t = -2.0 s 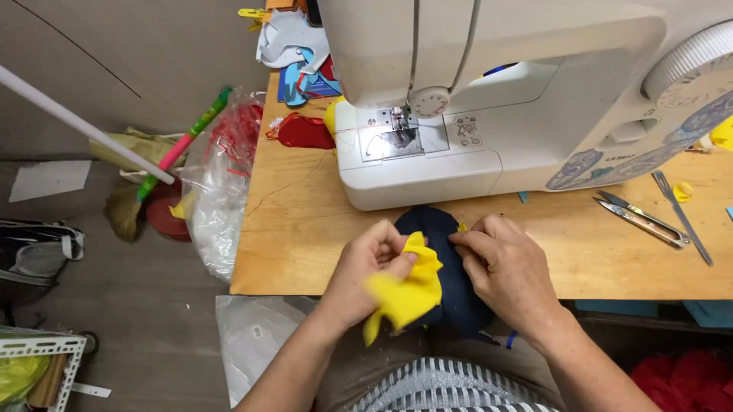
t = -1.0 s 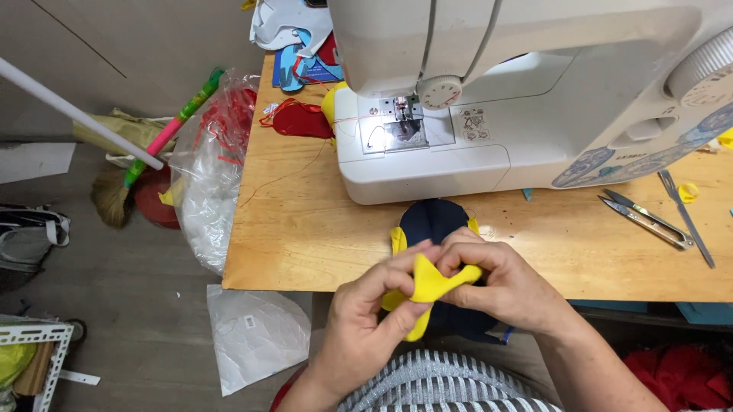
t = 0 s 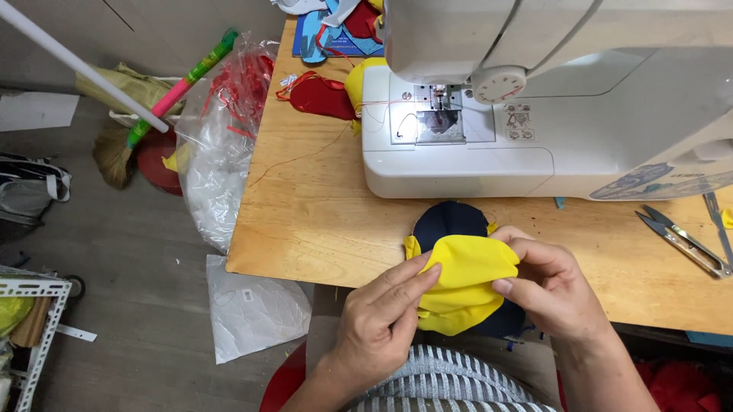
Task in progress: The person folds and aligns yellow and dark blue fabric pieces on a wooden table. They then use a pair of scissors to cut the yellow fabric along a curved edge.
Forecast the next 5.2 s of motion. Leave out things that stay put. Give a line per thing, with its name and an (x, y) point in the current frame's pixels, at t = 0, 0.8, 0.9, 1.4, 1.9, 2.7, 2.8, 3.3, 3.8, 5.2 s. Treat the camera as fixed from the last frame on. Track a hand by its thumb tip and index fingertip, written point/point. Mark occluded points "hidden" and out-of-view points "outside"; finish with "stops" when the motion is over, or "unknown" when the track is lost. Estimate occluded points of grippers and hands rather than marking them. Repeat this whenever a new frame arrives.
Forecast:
yellow fish-shaped fabric piece: (460, 280) (472, 278) (475, 281) (468, 273) (456, 282) (480, 285) (482, 292) (444, 291) (448, 282) (477, 304)
dark blue fabric piece with yellow fins: (454, 223) (454, 223) (454, 223) (454, 223) (454, 223) (454, 223) (454, 223) (454, 223) (454, 223) (526, 377)
left hand: (417, 292)/(434, 268) (417, 250)/(432, 219) (415, 250)/(432, 218) (437, 249)/(444, 222) (429, 257)/(438, 235) (438, 239)/(457, 220) (438, 240)/(459, 222) (453, 243)/(469, 221) (453, 252)/(463, 201) (484, 280)/(469, 260)
right hand: (495, 283)/(491, 276) (496, 258)/(506, 188) (501, 266)/(493, 214) (488, 282)/(480, 234) (489, 297)/(467, 270) (508, 323)/(494, 282) (507, 333)/(495, 285) (519, 274)/(520, 252) (460, 248)/(477, 216) (504, 277)/(520, 251)

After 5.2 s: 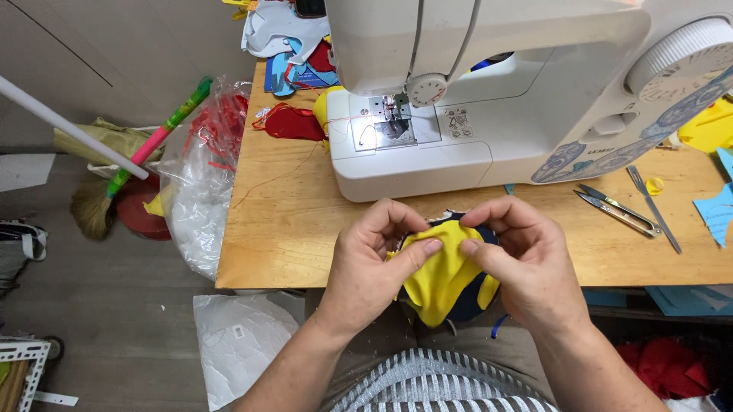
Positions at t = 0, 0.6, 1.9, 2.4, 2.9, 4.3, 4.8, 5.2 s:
yellow fish-shaped fabric piece: (440, 269) (435, 267) (443, 261) (422, 272) (396, 281) (387, 272) (389, 282) (402, 257)
dark blue fabric piece with yellow fins: (467, 295) (455, 302) (461, 318) (440, 324) (410, 323) (407, 197) (407, 211) (338, 251)
left hand: (439, 244)/(426, 230) (432, 233)/(420, 224) (415, 273)/(403, 253) (372, 269)/(358, 266) (399, 249)/(397, 209) (375, 215)/(368, 217) (387, 227)/(381, 220) (345, 276)/(354, 228)
right hand: (461, 245)/(470, 222) (461, 234)/(474, 218) (481, 215)/(453, 221) (498, 226)/(474, 234) (453, 234)/(423, 236) (442, 256)/(458, 250) (400, 233)/(387, 206) (442, 196)/(440, 189)

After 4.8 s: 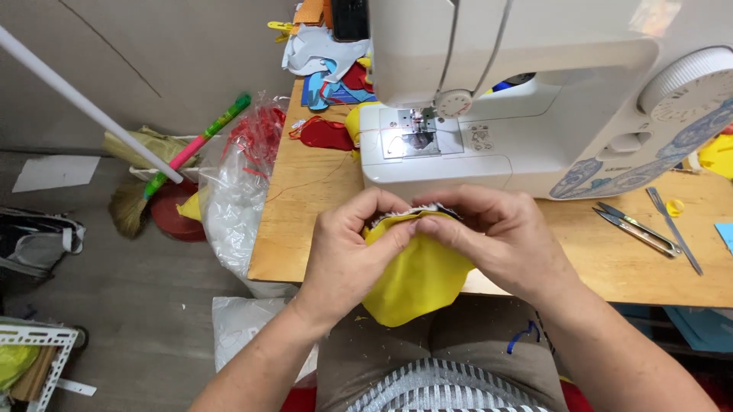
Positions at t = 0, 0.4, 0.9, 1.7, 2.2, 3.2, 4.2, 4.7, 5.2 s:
yellow fish-shaped fabric piece: (415, 275) (425, 256) (408, 272) (413, 265) (414, 269) (441, 255) (465, 248) (463, 243) (469, 250)
dark blue fabric piece with yellow fins: (433, 212) (371, 246) (414, 229) (426, 224) stops
left hand: (415, 225)/(410, 218) (372, 269)/(382, 227) (365, 246)/(368, 234) (358, 264)/(350, 256) (359, 312)/(349, 306) (370, 255)/(366, 258) (448, 290)/(461, 254) (462, 265)/(457, 264) (458, 281)/(472, 245)
right hand: (426, 230)/(415, 206) (465, 201)/(463, 195) (469, 242)/(476, 247) (472, 243)/(458, 224) (480, 243)/(469, 222) (511, 259)/(509, 233) (520, 260)/(516, 232) stops

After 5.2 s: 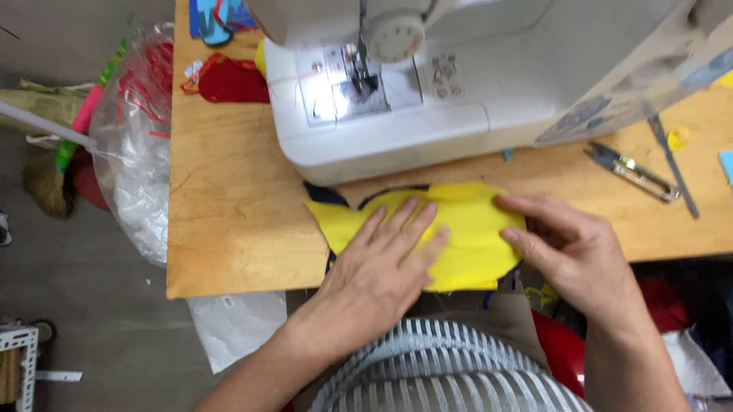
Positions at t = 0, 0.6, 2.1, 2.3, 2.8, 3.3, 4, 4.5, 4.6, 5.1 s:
yellow fish-shaped fabric piece: (441, 231) (437, 234) (418, 261) (418, 255) (419, 250) (419, 256) (401, 249) (456, 240) (464, 238) (458, 237)
left hand: (430, 275)/(444, 229) (440, 303)/(441, 239) (409, 333)/(393, 300) (393, 294)/(393, 294) (388, 286)/(420, 270) (398, 341)/(402, 294) (317, 262)/(309, 245) (459, 239)/(449, 235) (475, 238)/(466, 234) (470, 245)/(459, 232)
right hand: (506, 237)/(499, 201) (519, 235)/(515, 203) (477, 318)/(450, 262) (485, 301)/(457, 250) (497, 287)/(449, 257) (488, 327)/(449, 264) (490, 276)/(463, 243) (567, 228)/(562, 215) (589, 226)/(587, 222) (544, 243)/(546, 238)

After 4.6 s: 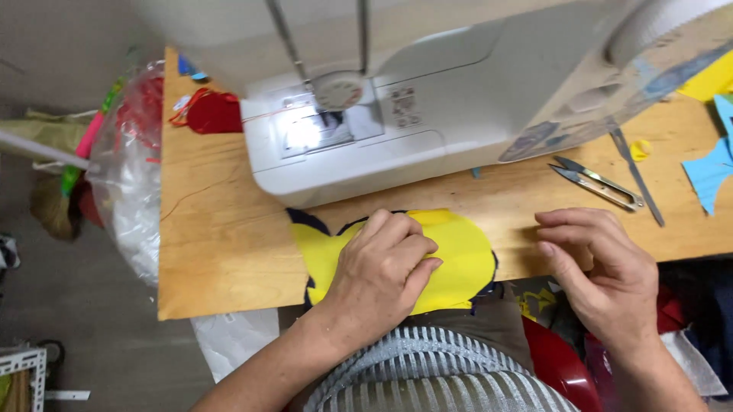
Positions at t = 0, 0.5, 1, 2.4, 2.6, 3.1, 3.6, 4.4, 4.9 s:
yellow fish-shaped fabric piece: (426, 259) (422, 256) (396, 262) (412, 286) (419, 281) (421, 278) (414, 263) (318, 320) (280, 364)
left hand: (437, 258)/(428, 254) (435, 264)/(425, 251) (331, 253)/(324, 245) (354, 318)/(335, 311) (376, 294)/(344, 299) (370, 275)/(353, 280) (357, 267)/(349, 248) (263, 340)/(265, 334) (300, 360)/(292, 347)
right hand: (541, 244)/(540, 239) (501, 261)/(503, 256) (456, 240)/(468, 229) (489, 279)/(501, 275) (500, 270)/(506, 269) (483, 253)/(494, 253) (495, 232)/(500, 218) (385, 286)/(394, 269) (269, 341)/(269, 326)

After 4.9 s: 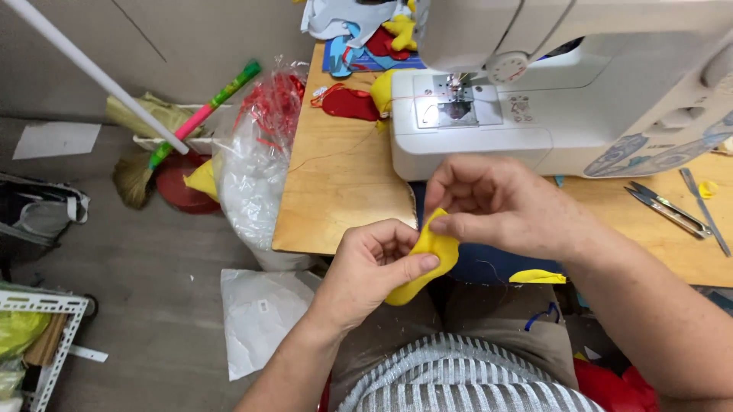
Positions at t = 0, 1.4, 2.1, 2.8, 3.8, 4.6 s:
yellow fish-shaped fabric piece: (426, 256) (298, 254) (333, 224) (349, 205) (366, 188) (363, 194)
dark blue fabric piece with yellow fins: (487, 261) (542, 207) stops
left hand: (437, 261)/(429, 253) (310, 238)/(316, 221) (294, 241)/(296, 232) (288, 202)/(301, 206) (307, 188)/(315, 189) (402, 205)/(398, 201)
right hand: (432, 228)/(432, 217) (428, 222)/(431, 211) (382, 198)/(382, 199) (421, 223)/(408, 219) (435, 220)/(421, 210) (448, 220)/(441, 202)

